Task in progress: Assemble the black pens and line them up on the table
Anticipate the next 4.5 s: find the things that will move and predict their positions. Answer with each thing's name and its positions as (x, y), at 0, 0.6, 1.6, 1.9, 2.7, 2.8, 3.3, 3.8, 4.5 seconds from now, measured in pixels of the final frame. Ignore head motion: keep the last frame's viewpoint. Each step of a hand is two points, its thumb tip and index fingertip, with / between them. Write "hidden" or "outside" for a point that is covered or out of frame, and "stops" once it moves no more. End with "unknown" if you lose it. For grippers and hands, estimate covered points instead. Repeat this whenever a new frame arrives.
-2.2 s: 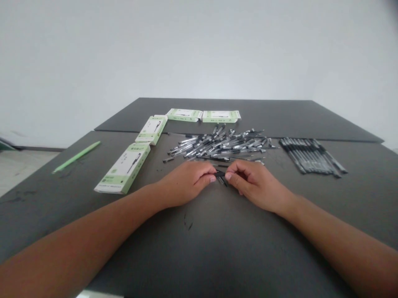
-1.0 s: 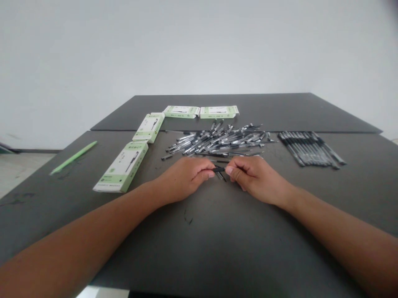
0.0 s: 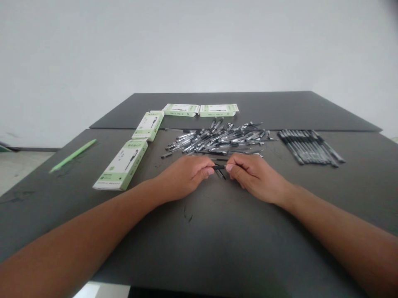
black gel pen: (219, 167) (219, 167) (219, 167) (219, 168) (219, 167) (219, 168) (218, 166) (215, 162) (209, 155)
left hand: (212, 171)/(214, 172) (213, 171)/(215, 172) (212, 170)/(209, 178) (212, 171)/(213, 176) (213, 171)/(215, 173) (213, 171)/(215, 173) (213, 170)/(213, 173) (210, 167)/(209, 171) (208, 161)/(205, 169)
right hand: (227, 167)/(233, 178) (227, 165)/(235, 178) (225, 167)/(232, 178) (226, 167)/(234, 179) (225, 166)/(235, 178) (226, 166)/(234, 178) (229, 160)/(233, 173) (239, 149)/(235, 161) (223, 181)/(219, 183)

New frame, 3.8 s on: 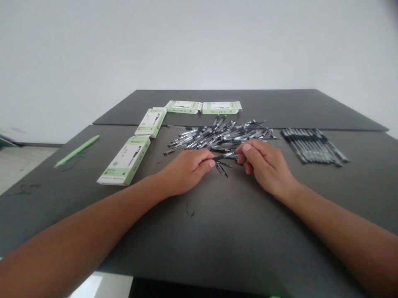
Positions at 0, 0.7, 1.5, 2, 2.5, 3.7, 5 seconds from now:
black gel pen: (218, 158) (213, 151) (214, 153) (215, 153) (216, 154) (218, 156) (219, 157)
clear pen cap with black clip: (221, 171) (222, 173) (228, 168) (232, 156) (237, 143) (230, 153) (230, 154)
right hand: (243, 145)/(239, 157) (226, 177)/(222, 179) (233, 173)/(230, 173) (234, 171)/(226, 170) (241, 145)/(239, 144) (235, 149)/(233, 146) (237, 149)/(233, 148)

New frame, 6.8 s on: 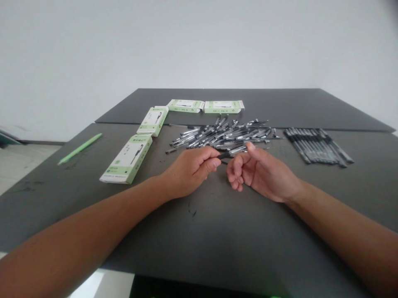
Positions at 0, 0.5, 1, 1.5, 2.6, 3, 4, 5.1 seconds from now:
black gel pen: (224, 156) (224, 156) (224, 155) (223, 156) (225, 155) (225, 155) (240, 147) (268, 129)
clear pen cap with black clip: (238, 150) (238, 150) (239, 150) (238, 151) (239, 150) (239, 150) (255, 139) (288, 105)
right hand: (249, 140)/(239, 176) (251, 138)/(233, 178) (252, 138)/(225, 177) (251, 139)/(228, 179) (248, 143)/(229, 153) (243, 152)/(225, 150) (245, 147)/(240, 142) (272, 118)/(269, 120)

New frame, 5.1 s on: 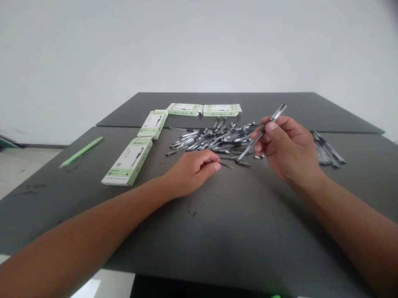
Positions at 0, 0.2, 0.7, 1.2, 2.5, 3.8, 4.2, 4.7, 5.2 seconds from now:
black gel pen: (262, 132) (268, 128) (294, 120) (286, 134) (284, 135) hidden hidden hidden hidden
clear pen cap with black clip: (279, 112) (284, 107) (304, 100) (285, 119) hidden hidden hidden hidden hidden
left hand: (219, 166)/(219, 165) (217, 167)/(217, 166) (212, 169)/(213, 170) (214, 169)/(215, 170) (218, 168)/(219, 169) (213, 159)/(214, 156) (198, 142)/(200, 136) (196, 144)/(198, 138) (198, 148)/(203, 144)
right hand: (265, 123)/(263, 125) (271, 118)/(272, 120) (293, 112)/(295, 115) (282, 129)/(281, 129) (287, 142)/(285, 141) (271, 150)/(274, 155) stops

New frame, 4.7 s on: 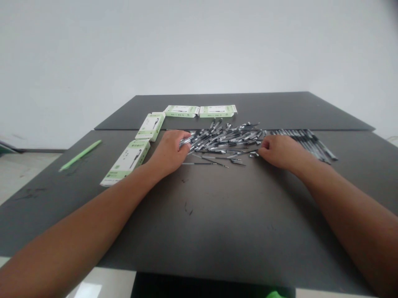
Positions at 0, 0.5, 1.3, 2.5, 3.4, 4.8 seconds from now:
clear pen barrel with black grip: (185, 143) (185, 143) (189, 145) (191, 139) (204, 146) (208, 153)
left hand: (190, 144)/(191, 138) (192, 148)/(197, 144) (192, 148)/(192, 145) (193, 142)/(192, 145) (202, 150)/(204, 150) (209, 161)/(208, 163)
right hand: (262, 150)/(266, 154) (262, 150)/(265, 154) (262, 151)/(264, 154) (261, 151)/(264, 154) (240, 150)/(236, 142) (249, 145)/(237, 138)

